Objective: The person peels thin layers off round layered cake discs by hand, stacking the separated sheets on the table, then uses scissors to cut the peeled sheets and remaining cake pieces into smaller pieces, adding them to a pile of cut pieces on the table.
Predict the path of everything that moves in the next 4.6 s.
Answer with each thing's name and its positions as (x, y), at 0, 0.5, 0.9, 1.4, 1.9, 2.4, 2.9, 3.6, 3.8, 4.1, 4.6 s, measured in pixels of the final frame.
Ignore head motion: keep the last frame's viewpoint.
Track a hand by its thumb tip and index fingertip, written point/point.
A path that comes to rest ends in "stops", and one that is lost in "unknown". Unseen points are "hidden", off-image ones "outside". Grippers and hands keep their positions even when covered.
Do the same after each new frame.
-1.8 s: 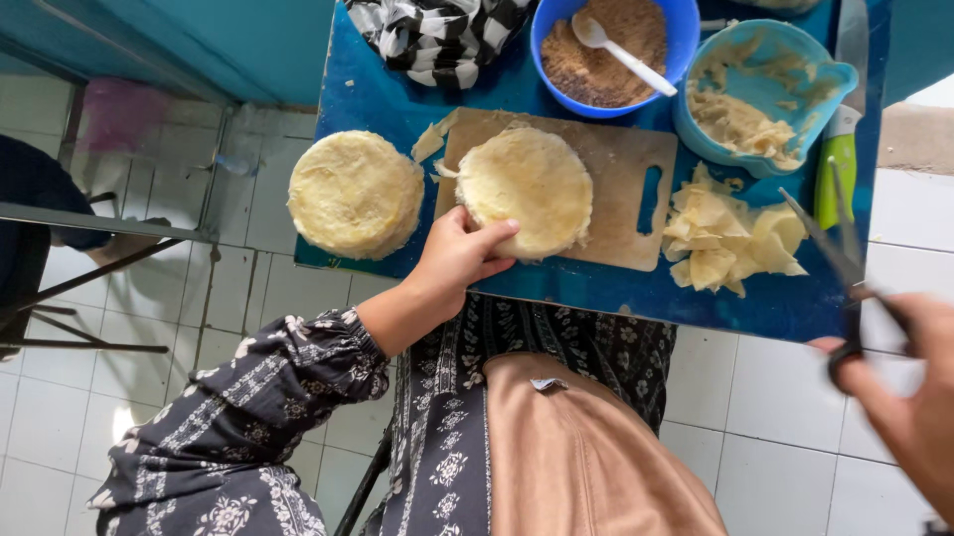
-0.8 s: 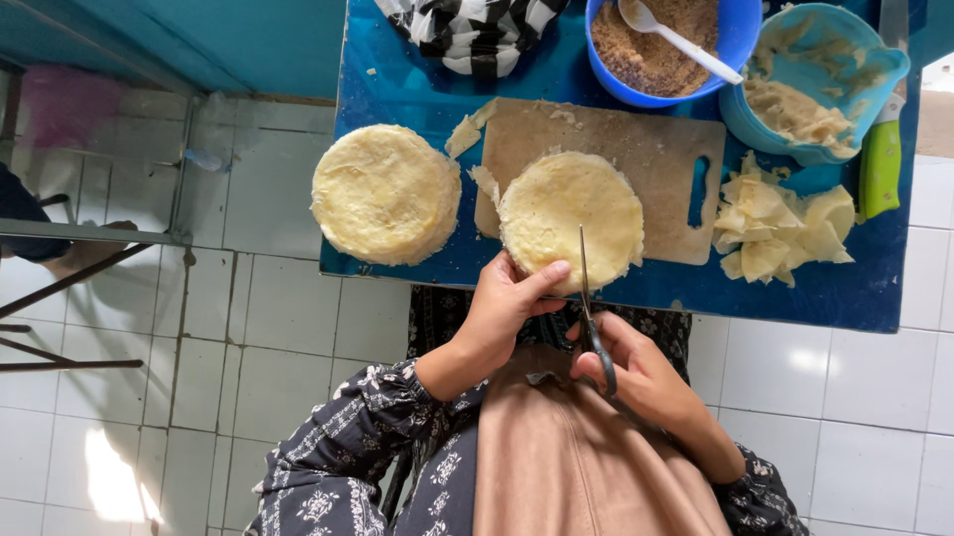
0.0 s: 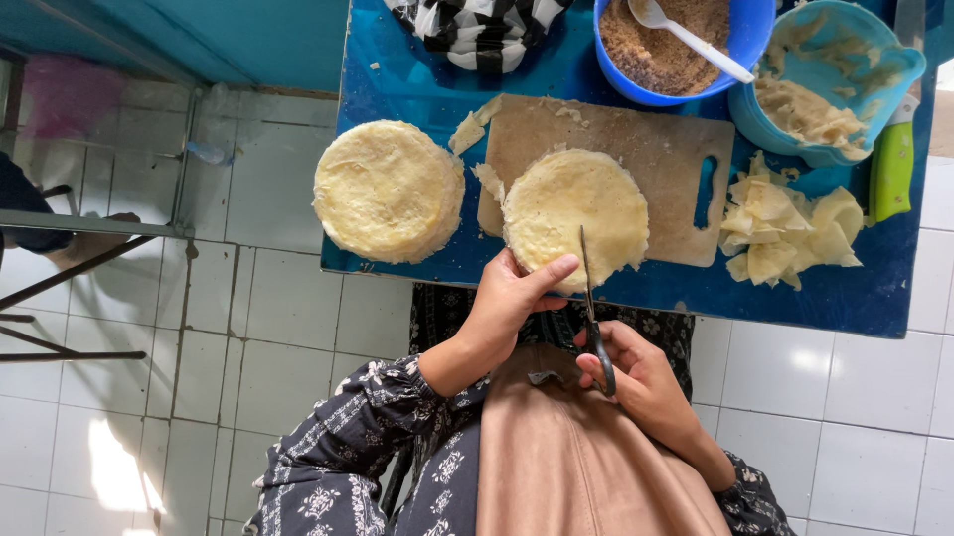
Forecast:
black-handled scissors: (592, 317) (594, 305) (596, 305) (595, 300) (591, 294) (581, 291) (579, 286) (579, 284) (585, 281) stops
left hand: (567, 261)/(563, 248) (572, 266)/(574, 253) (577, 277)/(580, 271) (575, 276)/(580, 272) (527, 225)/(509, 225) (548, 186)/(528, 163) (552, 187)/(532, 166) (554, 203)/(550, 166) (560, 202)/(561, 159) (559, 208)/(562, 166) (560, 215)/(567, 157)
right hand: (582, 360)/(579, 346) (583, 351)/(579, 335) (583, 350)/(580, 324) (584, 347)/(584, 327) (579, 334)/(577, 316) (571, 326)/(568, 310) (571, 324)/(567, 309) (572, 326)/(570, 304) (578, 321)/(575, 302) (585, 322)/(581, 303) (584, 321)/(582, 300)

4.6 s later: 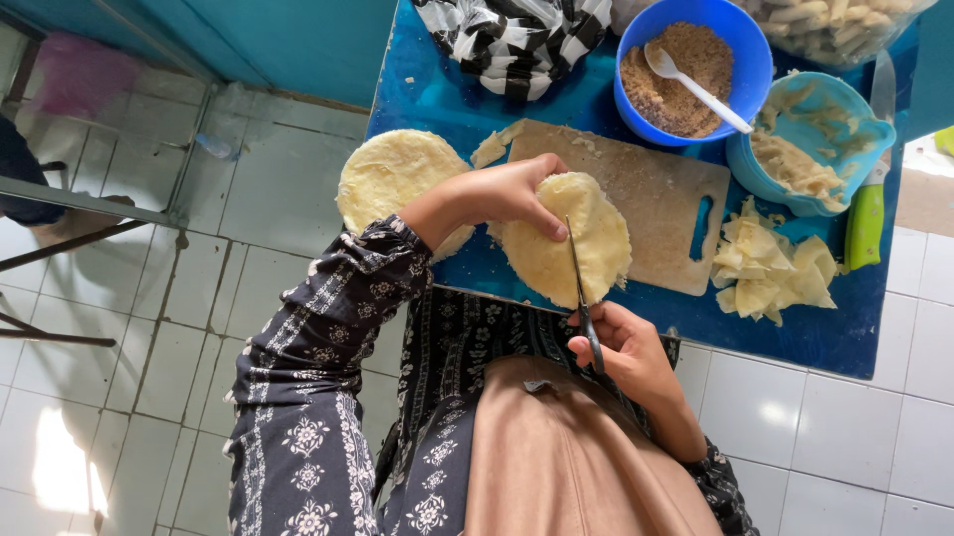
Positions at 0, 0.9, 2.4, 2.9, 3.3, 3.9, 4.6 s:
black-handled scissors: (583, 304) (588, 303) (595, 298) (600, 287) (602, 283) (604, 268) (667, 213)
left hand: (562, 238)/(571, 187) (559, 220)/(564, 170) (569, 239)/(586, 176) (573, 201)/(582, 152) (568, 218)/(582, 153) (577, 228)/(592, 140) (575, 232)/(599, 122)
right hand: (575, 343)/(574, 323) (578, 341)/(579, 322) (579, 329)/(617, 308) (588, 316)/(625, 308) (595, 320)/(625, 294) (595, 304)/(626, 278) (593, 254)/(621, 200)

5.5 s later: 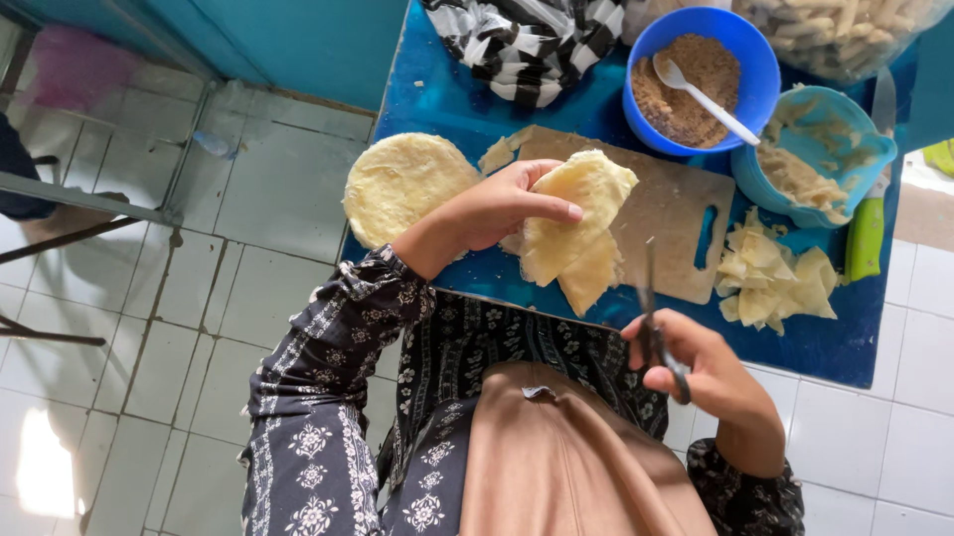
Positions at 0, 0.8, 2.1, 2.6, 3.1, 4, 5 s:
black-handled scissors: (651, 328) (600, 312) (594, 304) (596, 303) (595, 301) (692, 312) (684, 320)
stack of thin yellow sheets: (571, 213) (586, 240) (567, 260) (565, 262) (561, 267) (508, 53) (509, 126)
left hand: (576, 215)/(593, 186) (572, 251)/(597, 186) (574, 277)/(615, 162) (571, 283)/(609, 252) (569, 289)/(606, 259) (534, 108)/(539, 55) (545, 250)/(556, 225)
right hand: (642, 381)/(627, 333) (582, 354)/(589, 318) (572, 348)/(583, 321) (581, 354)/(582, 326) (573, 348)/(581, 327) (662, 362)/(656, 329) (660, 372)/(647, 334)

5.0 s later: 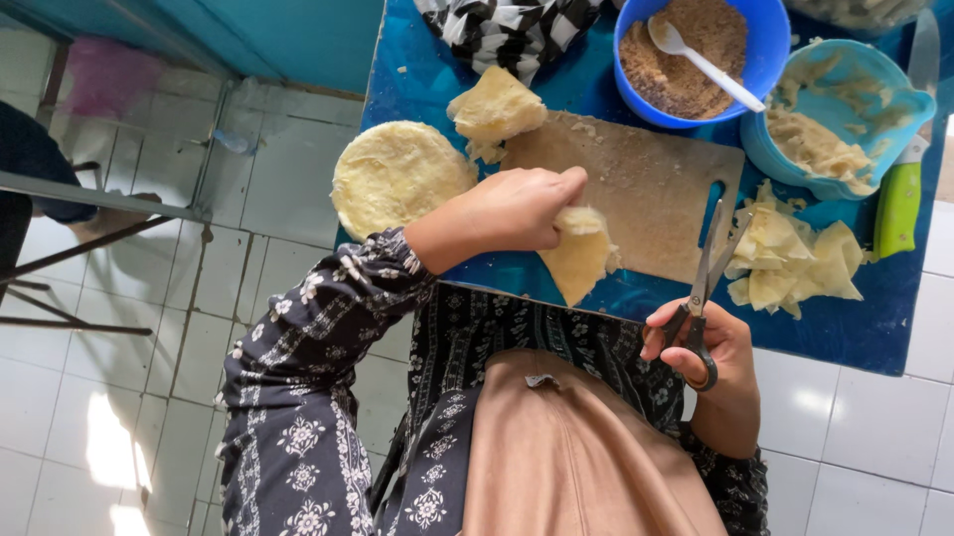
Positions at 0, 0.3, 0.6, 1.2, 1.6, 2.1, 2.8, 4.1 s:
black-handled scissors: (696, 304) (652, 347) (634, 351) (566, 313) (565, 310) (562, 306) (568, 307) (737, 324)
half-round stack of yellow sheets: (578, 253) (566, 243) (608, 176) (554, 245) (553, 247) (553, 262) (555, 273) (584, 296)
left hand: (549, 234)/(560, 208) (549, 235)/(556, 208) (601, 186)/(612, 161) (547, 253)/(543, 236) (548, 253)/(545, 240) (550, 264)/(552, 261) (553, 258)/(563, 265) (571, 305)/(587, 274)
right hand: (669, 358)/(658, 318) (647, 398)/(631, 367) (630, 405)/(613, 373) (550, 357)/(547, 340) (546, 351)/(556, 347) (540, 349)/(549, 342) (541, 338)/(549, 334) (717, 358)/(699, 335)

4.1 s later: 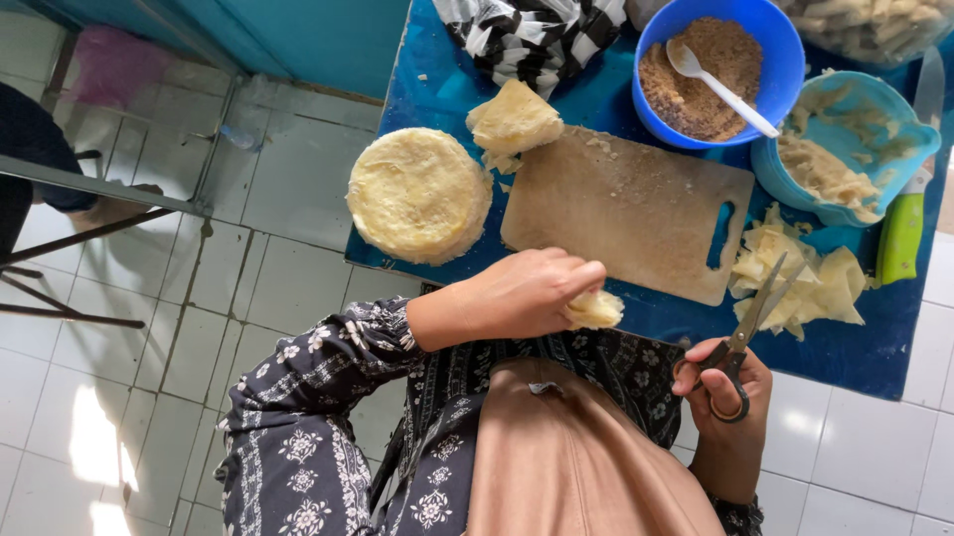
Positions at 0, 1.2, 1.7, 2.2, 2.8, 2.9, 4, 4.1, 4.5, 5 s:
black-handled scissors: (738, 342) hidden hidden hidden (777, 443) (770, 433) (504, 101) (495, 87) (591, 94) (661, 366)
half-round stack of yellow sheets: (590, 308) (525, 65) stops
stack of thin yellow sheets: (417, 194) (413, 198) (418, 200) (419, 196) (418, 197) (418, 193) (427, 172) (419, 171) (491, 183) (590, 226)
left hand: (575, 317)/(593, 287) (445, 245)/(436, 216) (439, 213)/(428, 198) (434, 210)/(430, 202) (434, 207)/(431, 194) (429, 201)/(427, 191) (444, 238)/(416, 214) (424, 248)/(431, 233) (442, 185)/(483, 155) (573, 234)/(571, 207)

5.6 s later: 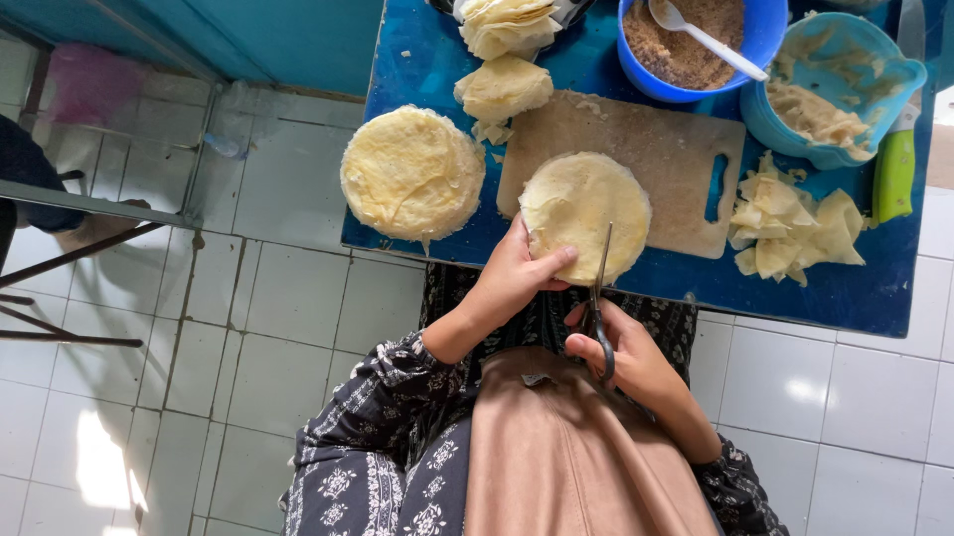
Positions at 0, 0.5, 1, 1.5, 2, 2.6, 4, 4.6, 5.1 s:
stack of thin yellow sheets: (586, 217) (584, 223) (584, 231) (590, 231) (583, 229) (583, 232) (578, 240) stops
left hand: (573, 248)/(559, 207) (574, 261)/(555, 217) (575, 272)/(553, 219) (574, 251)/(559, 229) (571, 229)/(541, 206) (575, 230)/(544, 207) (568, 227)/(549, 185) (572, 220)/(550, 173) (576, 233)/(559, 183)
right hand: (569, 339)/(570, 322) (559, 350)/(569, 335) (560, 346)/(569, 335) (571, 345)/(580, 342) (565, 341)/(575, 337) (571, 337)/(582, 337) (572, 340)/(584, 330) stops

